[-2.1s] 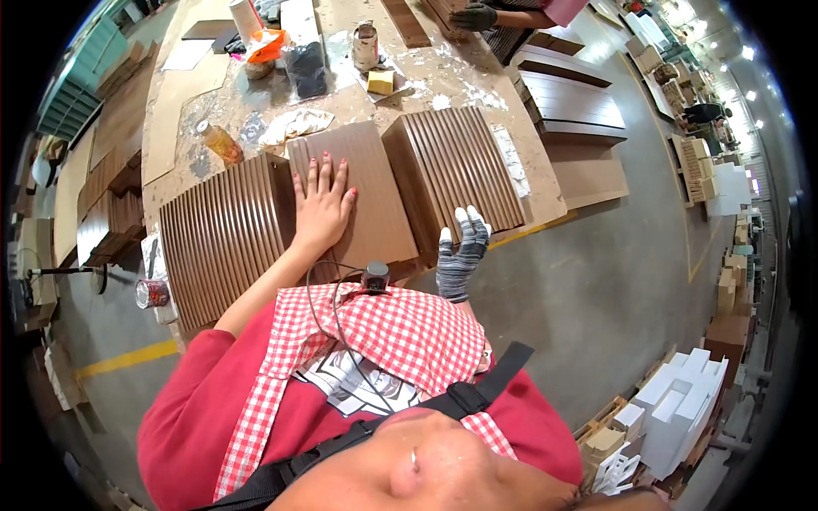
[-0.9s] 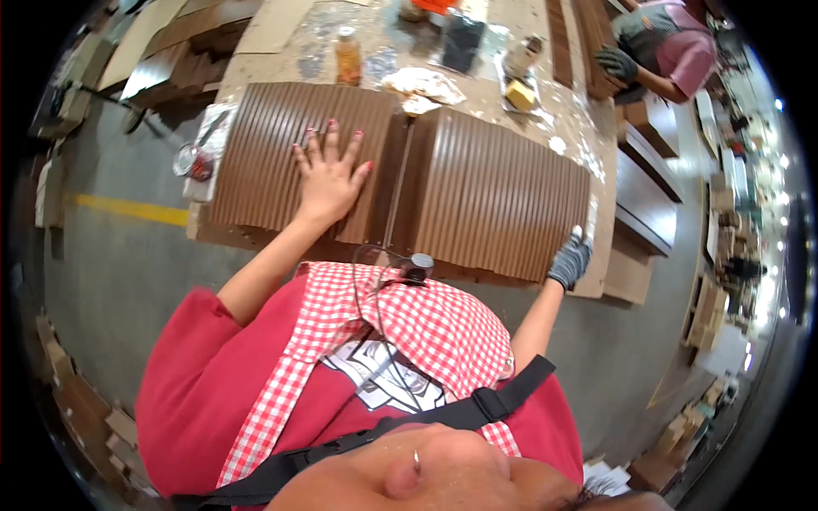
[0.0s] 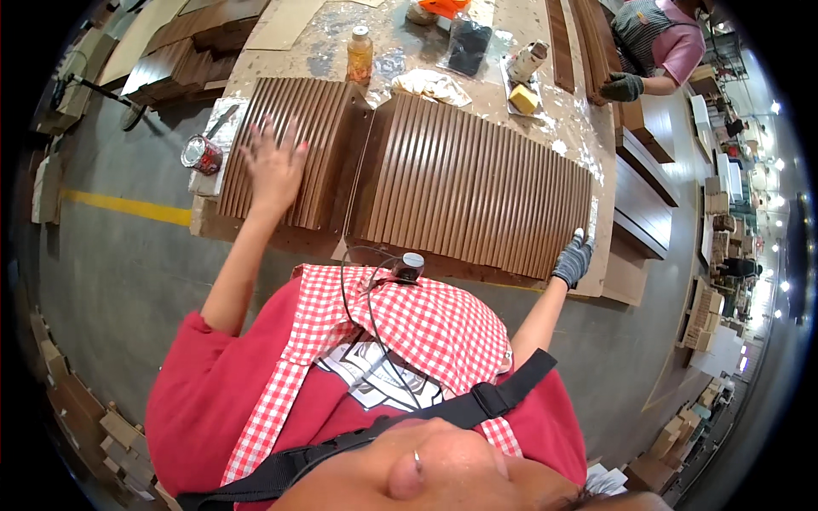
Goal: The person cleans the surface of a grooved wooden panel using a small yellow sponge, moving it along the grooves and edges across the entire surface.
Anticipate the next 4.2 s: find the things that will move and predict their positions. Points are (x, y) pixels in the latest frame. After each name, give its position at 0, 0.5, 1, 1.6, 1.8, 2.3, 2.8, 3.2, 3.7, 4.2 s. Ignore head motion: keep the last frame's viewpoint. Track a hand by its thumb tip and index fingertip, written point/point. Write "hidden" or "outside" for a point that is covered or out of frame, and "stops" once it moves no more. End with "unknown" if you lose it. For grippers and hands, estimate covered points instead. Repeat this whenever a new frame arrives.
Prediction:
row of brown wooden panels: (406, 172) (415, 172) (412, 172) (418, 172) (422, 168) (424, 182) (433, 175) stops
left hand: (312, 151)/(302, 121) (336, 158)/(325, 126) (309, 160)/(291, 130) (308, 172)/(287, 145) (328, 178)/(298, 149) (141, 176)/(150, 167) (197, 158)/(203, 151) (216, 161)/(221, 154) (204, 154)/(212, 149) (170, 173)/(179, 161)

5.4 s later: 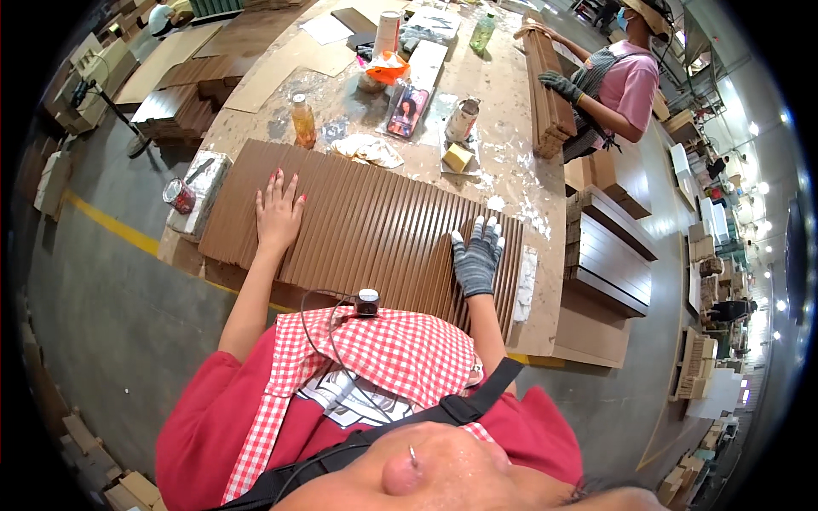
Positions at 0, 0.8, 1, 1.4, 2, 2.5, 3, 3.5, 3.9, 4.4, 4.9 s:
yellow sponge: (458, 157) (461, 155) (468, 151) (458, 163) (399, 206) (398, 215) (544, 242) (519, 222) (513, 255) (489, 340) (527, 259)
row of brown wooden panels: (364, 233) (378, 243) stops
right hand: (455, 234)/(484, 220) (459, 165)/(471, 146) (465, 161)/(475, 146) (468, 174)/(453, 163) (408, 222)/(401, 213) (403, 226)/(401, 210) (544, 244)/(543, 231) (515, 225)/(522, 217) (513, 258)/(516, 248) (490, 342)/(493, 333) (521, 262)/(531, 252)

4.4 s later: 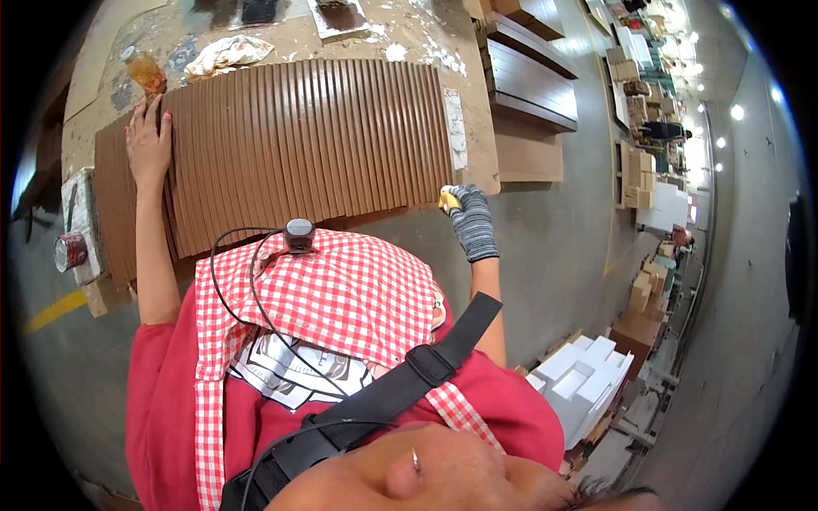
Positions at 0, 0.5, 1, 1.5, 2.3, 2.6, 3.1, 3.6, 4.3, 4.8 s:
yellow sponge: (449, 199) (461, 99) (417, 91) (443, 198) (439, 144) (452, 142) (448, 144) (408, 126) (395, 126) (390, 126)
right hand: (451, 203)/(451, 191) (455, 104)/(463, 89) (419, 97)/(420, 83) (447, 205)/(448, 189) (439, 139)/(444, 133) (456, 136)/(460, 134) (454, 140)/(461, 132) (408, 127)/(417, 116) (397, 126)/(401, 113) (395, 128)/(400, 115)

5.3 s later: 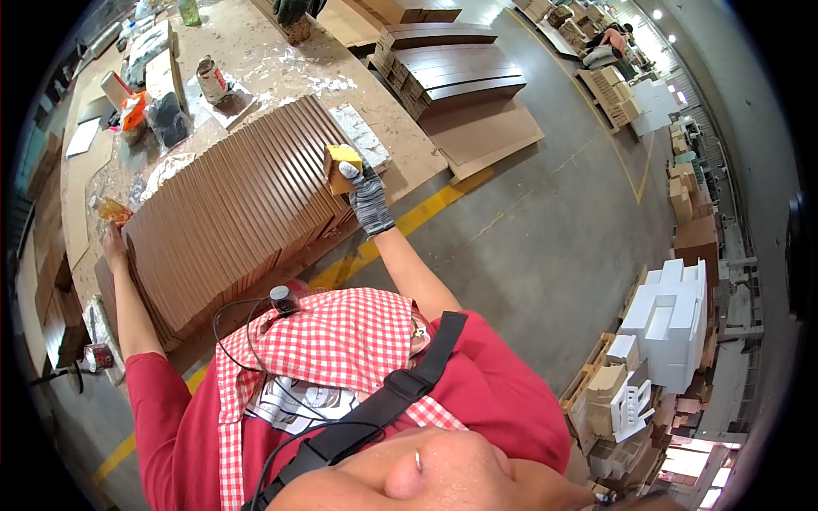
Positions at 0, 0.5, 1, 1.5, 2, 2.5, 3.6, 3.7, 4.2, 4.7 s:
yellow sponge: (341, 167) (343, 167) (349, 167) (370, 158) (367, 158) (371, 158) (369, 161) (369, 159) (363, 159) (349, 158)
right hand: (345, 167)/(347, 153) (348, 168)/(348, 153) (360, 168)/(359, 154) (390, 153)/(377, 148) (386, 153)/(373, 146) (390, 152)/(373, 147) (388, 155)/(368, 147) (386, 155)/(370, 149) (368, 156)/(359, 150) (365, 151)/(353, 147)

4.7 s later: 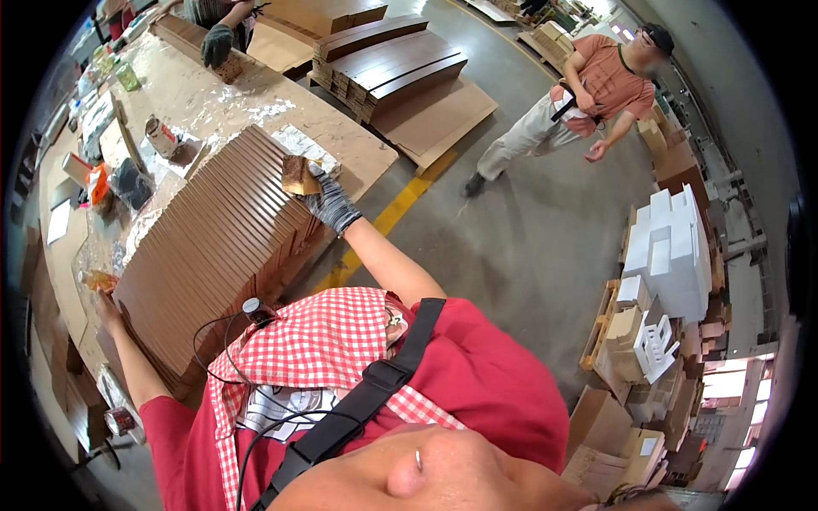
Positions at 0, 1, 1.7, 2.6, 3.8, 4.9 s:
yellow sponge: (300, 176) (302, 176) (319, 173) (314, 175) stops
right hand: (313, 165)/(302, 165) (301, 184)/(291, 173) (333, 163)/(316, 162) (330, 163)/(313, 163) stops

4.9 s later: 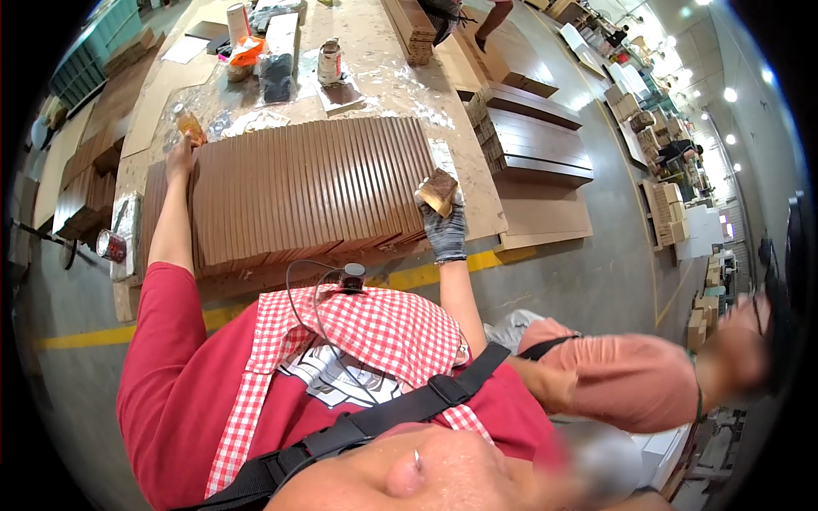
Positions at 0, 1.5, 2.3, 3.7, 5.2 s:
yellow sponge: (437, 192) (439, 193) (440, 191) (438, 193) (476, 132)
left hand: (190, 132)/(196, 145) (190, 132)/(197, 143) (189, 130)/(196, 144) (184, 137)/(190, 147) (195, 149)/(189, 148)
right hand: (457, 193)/(441, 183) (460, 197)/(444, 185) (460, 196)/(445, 184) (442, 199)/(435, 185) (482, 133)/(479, 128)

